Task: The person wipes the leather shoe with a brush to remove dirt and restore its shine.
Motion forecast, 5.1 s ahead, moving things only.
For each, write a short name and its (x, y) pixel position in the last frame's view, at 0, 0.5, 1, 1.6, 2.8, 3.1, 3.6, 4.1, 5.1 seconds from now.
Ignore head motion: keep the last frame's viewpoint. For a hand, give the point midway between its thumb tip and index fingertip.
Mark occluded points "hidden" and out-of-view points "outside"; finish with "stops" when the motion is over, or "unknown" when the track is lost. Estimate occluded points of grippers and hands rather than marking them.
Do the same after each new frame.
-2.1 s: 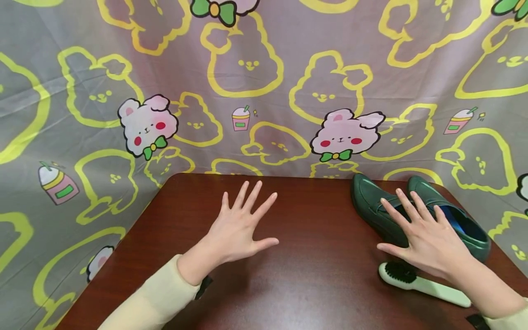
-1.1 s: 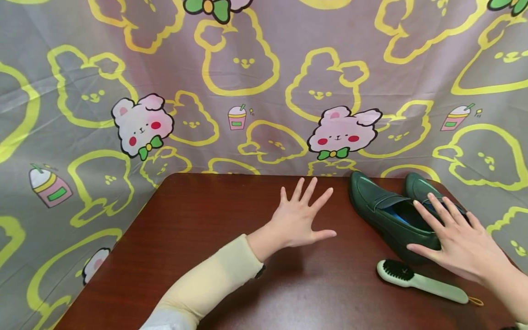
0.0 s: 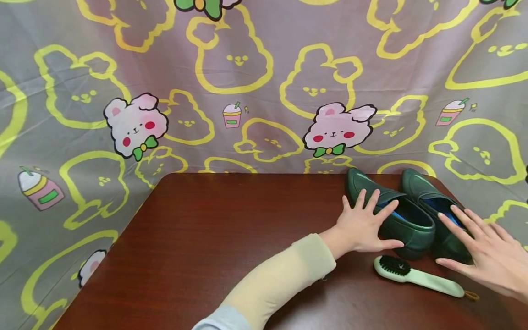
green leather loafer: (391, 212) (391, 212) (389, 210) (371, 212) (331, 214) (317, 221) (304, 229) (299, 237) (293, 229)
left hand: (401, 223) (418, 238) (392, 235) (348, 227) (299, 211) (280, 213) (261, 220) (253, 225) (256, 221)
right hand: (438, 237) (452, 247) (447, 246) (417, 255) (397, 239) (386, 233) (376, 227) (361, 222) (387, 235)

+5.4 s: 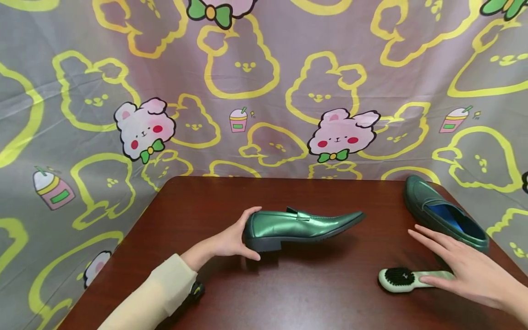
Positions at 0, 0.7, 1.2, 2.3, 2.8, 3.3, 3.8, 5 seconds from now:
pale green shoe brush: (417, 280) (417, 280) (417, 280) (408, 261) (393, 229) (367, 206) (350, 203) (313, 203)
right hand: (412, 256) (418, 271) (417, 281) (411, 265) (397, 237) (372, 212) (355, 211) (319, 209)

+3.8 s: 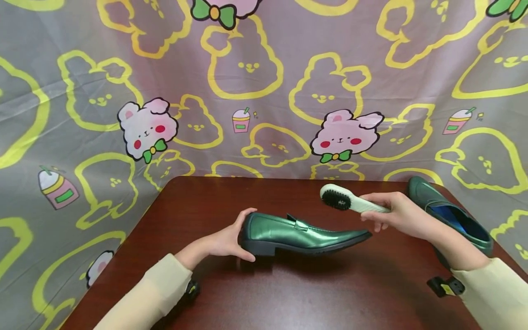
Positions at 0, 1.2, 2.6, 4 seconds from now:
pale green shoe brush: (354, 203) (317, 203) (284, 225) (288, 200)
right hand: (359, 211) (322, 209) (288, 229) (291, 207)

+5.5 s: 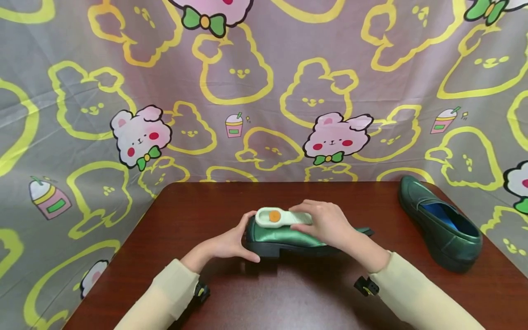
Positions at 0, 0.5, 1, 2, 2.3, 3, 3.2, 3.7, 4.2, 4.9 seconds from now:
green leather loafer: (302, 239) (301, 246) (300, 237) (301, 238) (299, 234) (300, 237) (299, 233) (301, 236) (300, 231) (294, 232)
pale green shoe brush: (285, 217) (281, 231) (296, 203) (297, 208) (290, 241) (301, 208) (295, 240) (314, 208) (309, 240) (322, 237)
right hand: (290, 221) (288, 233) (300, 209) (302, 213) (296, 241) (307, 214) (303, 240) (320, 211) (316, 242) (328, 239)

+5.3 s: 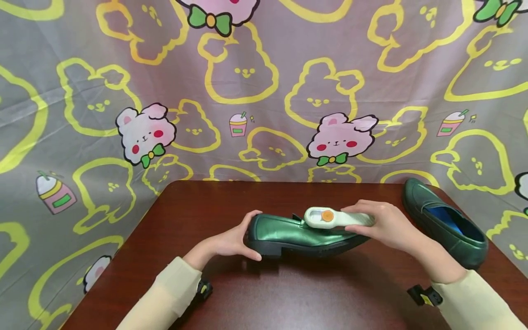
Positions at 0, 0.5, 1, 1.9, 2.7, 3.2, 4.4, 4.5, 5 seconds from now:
pale green shoe brush: (338, 218) (332, 246) (351, 214) (354, 218) (363, 218) (366, 227) (404, 223) (401, 220) (377, 217)
right hand: (344, 221) (337, 249) (356, 221) (358, 225) (367, 226) (370, 232) (411, 228) (407, 226) (383, 223)

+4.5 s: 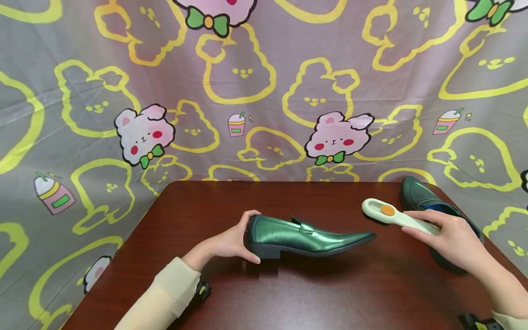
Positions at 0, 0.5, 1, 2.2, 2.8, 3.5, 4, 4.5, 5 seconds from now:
green leather loafer: (303, 238) (294, 231) (288, 232) (296, 249) stops
pale green shoe brush: (398, 217) (374, 214) (368, 213) (360, 215) (349, 216) (313, 222) (312, 215) (319, 216) (316, 234)
left hand: (260, 237) (250, 229) (246, 230) (244, 240) (250, 241) stops
right hand: (405, 224) (381, 220) (373, 219) (365, 219) (353, 222) (317, 226) (316, 220) (322, 222) (320, 236)

